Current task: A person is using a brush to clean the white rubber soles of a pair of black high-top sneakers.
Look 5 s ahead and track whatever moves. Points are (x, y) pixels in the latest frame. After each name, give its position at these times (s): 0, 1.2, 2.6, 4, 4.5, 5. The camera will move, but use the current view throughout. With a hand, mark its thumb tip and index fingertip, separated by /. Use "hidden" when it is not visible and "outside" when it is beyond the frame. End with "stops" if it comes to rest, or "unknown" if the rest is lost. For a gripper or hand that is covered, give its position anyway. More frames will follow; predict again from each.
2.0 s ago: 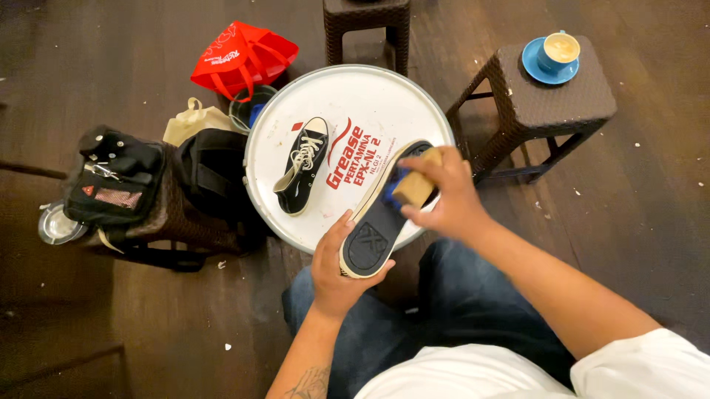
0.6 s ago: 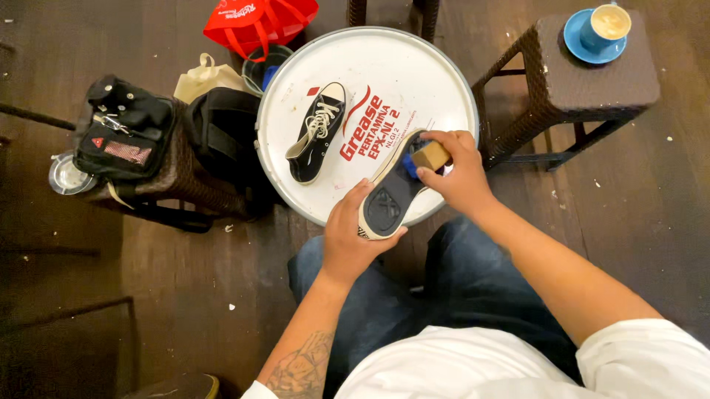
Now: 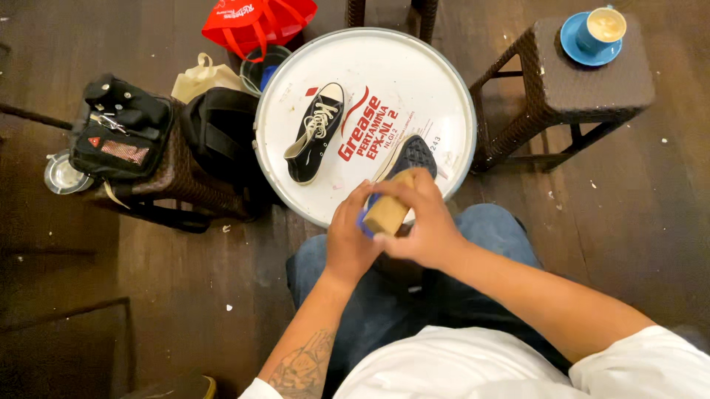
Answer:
black high-top sneaker: (402, 177) (403, 186) (412, 193) (407, 188) (394, 178) (388, 185)
wooden brush with blue bristles: (386, 211) (476, 144) (461, 150) (465, 141) (466, 157) (406, 199)
left hand: (400, 227)/(370, 191) (401, 236)/(358, 197) (410, 243)/(375, 202) (406, 241)/(367, 201) (397, 226)/(348, 192) (404, 229)/(365, 191)
right hand: (375, 232)/(379, 179) (459, 159)/(475, 129) (449, 160)/(461, 125) (449, 162)/(459, 119) (447, 176)/(462, 139) (392, 223)/(399, 174)

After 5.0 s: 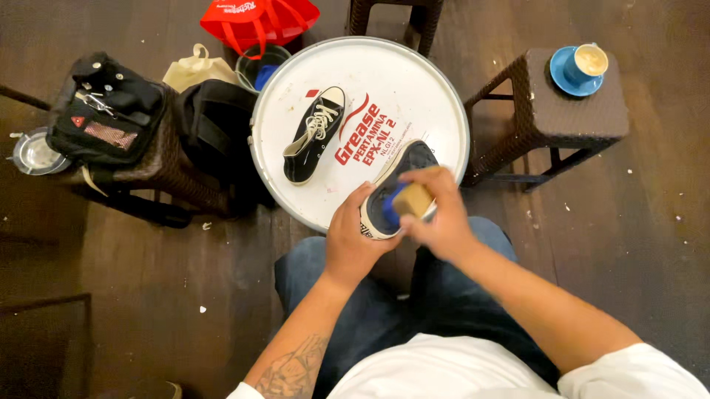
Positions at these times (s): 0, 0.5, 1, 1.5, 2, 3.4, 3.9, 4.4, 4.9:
black high-top sneaker: (394, 186) (409, 186) (391, 213) (408, 216) (420, 215) (402, 202) (400, 192) (396, 192) (389, 196)
wooden brush with blue bristles: (409, 201) (397, 220) (430, 184) (447, 159) (462, 147) (417, 202) (397, 229) (409, 209) (409, 189)
left hand: (406, 231)/(370, 190) (408, 236)/(379, 194) (407, 248)/(405, 215) (409, 255)/(414, 227) (417, 259)/(421, 230) (411, 242)/(388, 209) (399, 240)/(379, 203) (404, 238)/(381, 197) (398, 233)/(373, 186)
right hand: (395, 224)/(404, 176) (389, 238)/(393, 184) (418, 206)/(415, 158) (434, 182)/(431, 144) (451, 159)/(447, 135) (406, 217)/(413, 178) (391, 246)/(389, 190) (399, 232)/(400, 183) (396, 214)/(400, 168)

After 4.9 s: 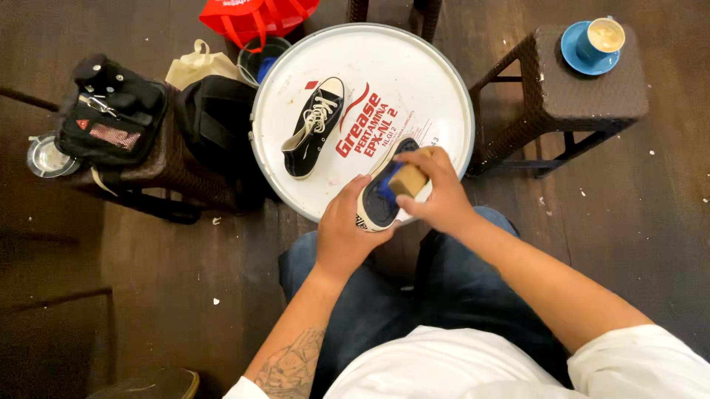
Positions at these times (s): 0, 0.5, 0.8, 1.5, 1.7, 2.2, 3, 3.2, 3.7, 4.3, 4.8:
black high-top sneaker: (385, 188) (385, 200) (385, 184) (396, 177) (402, 182) (406, 196) (422, 210) (429, 210) (416, 206) (414, 195) (388, 178)
wooden brush with blue bristles: (405, 181) (399, 181) (416, 173) (453, 167) (468, 148) (453, 143) (479, 146) (482, 141) (468, 152) (463, 132) (447, 161)
left hand: (395, 226)/(367, 179) (394, 227)/(372, 183) (395, 223)/(363, 180) (394, 228)/(351, 188) (397, 232)/(358, 192) (405, 242)/(377, 201) (411, 250)/(427, 233) (417, 251)/(433, 234) (407, 244)/(423, 228) (411, 238)/(396, 200) (391, 220)/(346, 183)
right hand: (392, 206)/(395, 160) (381, 210)/(389, 165) (403, 200)/(410, 159) (443, 178)/(457, 142) (455, 162)/(468, 133) (441, 153)/(452, 115) (472, 162)/(465, 125) (472, 160)/(469, 129) (461, 170)/(456, 134) (445, 154)/(458, 122) (430, 175)/(452, 143)

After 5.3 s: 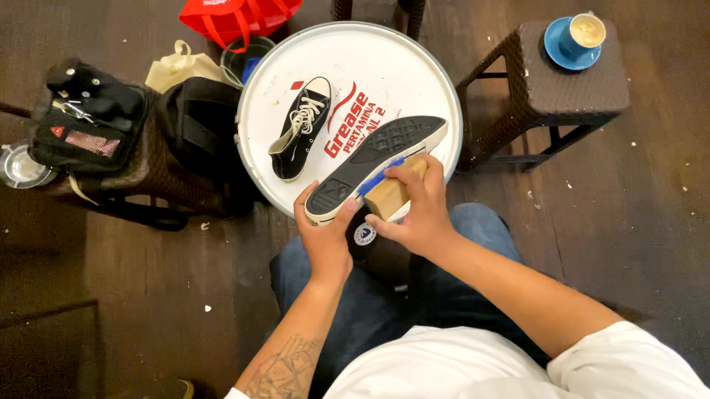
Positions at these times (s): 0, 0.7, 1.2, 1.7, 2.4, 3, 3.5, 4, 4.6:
black high-top sneaker: (368, 177) (383, 183) (385, 178) (376, 171) (367, 193) (362, 197) (360, 193) (346, 192) (351, 190)
wooden brush with blue bristles: (390, 190) (480, 135) (489, 133) (435, 143) (391, 187) (401, 180) (385, 216) (374, 222) (393, 182)
left hand: (360, 199)/(316, 182) (347, 197)/(325, 180) (332, 193)/(328, 179) (344, 196)/(326, 183) (378, 203)/(334, 184) (382, 212)/(340, 182) (370, 219)/(359, 175) (372, 217)/(366, 178) (377, 222)/(370, 184)
right hand: (373, 209)/(400, 163) (457, 147)/(486, 120) (462, 145)/(501, 110) (403, 174)/(430, 126) (380, 199)/(396, 165) (384, 200)/(398, 164) (377, 244)/(382, 189) (371, 250)/(362, 199) (384, 214)/(382, 165)

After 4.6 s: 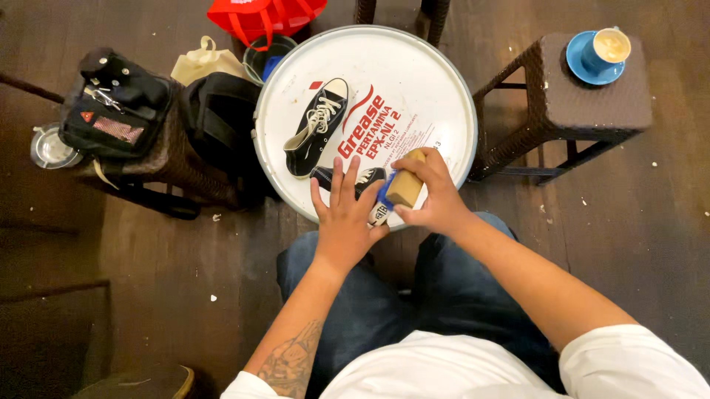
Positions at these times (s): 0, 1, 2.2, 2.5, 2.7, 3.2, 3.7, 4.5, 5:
black high-top sneaker: (361, 191) (358, 185) (370, 166) (371, 175) (367, 178) (360, 182) (372, 177) (410, 194) (441, 215)
wooden brush with blue bristles: (403, 185) (393, 198) (428, 187) (498, 137) (500, 165) (522, 137) (465, 186) (470, 154) (460, 164)
left hand: (384, 223)/(380, 185) (373, 201)/(365, 170) (367, 211)/(345, 166) (345, 221)/(337, 171) (331, 226)/(328, 174) (321, 232)/(328, 193) (351, 231)/(341, 175) (390, 248)/(375, 195) (423, 270)/(438, 226)
right hand: (391, 216)/(393, 167) (384, 210)/(391, 176) (410, 209)/(428, 164) (467, 161)/(492, 122) (468, 196)/(495, 138) (474, 173)/(511, 122) (442, 212)/(465, 156) (452, 167)/(465, 147) (452, 167)/(464, 142)

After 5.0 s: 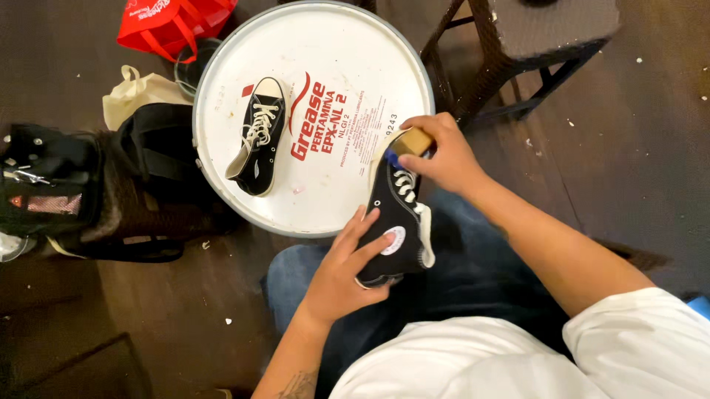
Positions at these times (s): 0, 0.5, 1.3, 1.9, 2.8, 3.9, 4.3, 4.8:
black high-top sneaker: (395, 216) (435, 242) (415, 239) (404, 240) (393, 231) (349, 181) (349, 181) (356, 185)
wooden brush with blue bristles: (409, 145) (442, 152) (441, 151) (435, 159) (430, 144) (377, 170) (367, 192) (382, 160)
left hand: (392, 277)/(392, 231) (423, 304)/(426, 268) (391, 291)/(395, 243) (383, 259)/(383, 227) (392, 250)/(369, 212) (356, 240)/(335, 213) (353, 241)/(336, 215) (356, 242)/(347, 237)
right hand: (401, 152)/(408, 120) (428, 162)/(436, 144) (428, 163)/(434, 140) (420, 175)/(428, 150) (406, 183)/(417, 138) (366, 219)/(357, 162) (359, 232)/(348, 175) (372, 202)/(372, 142)

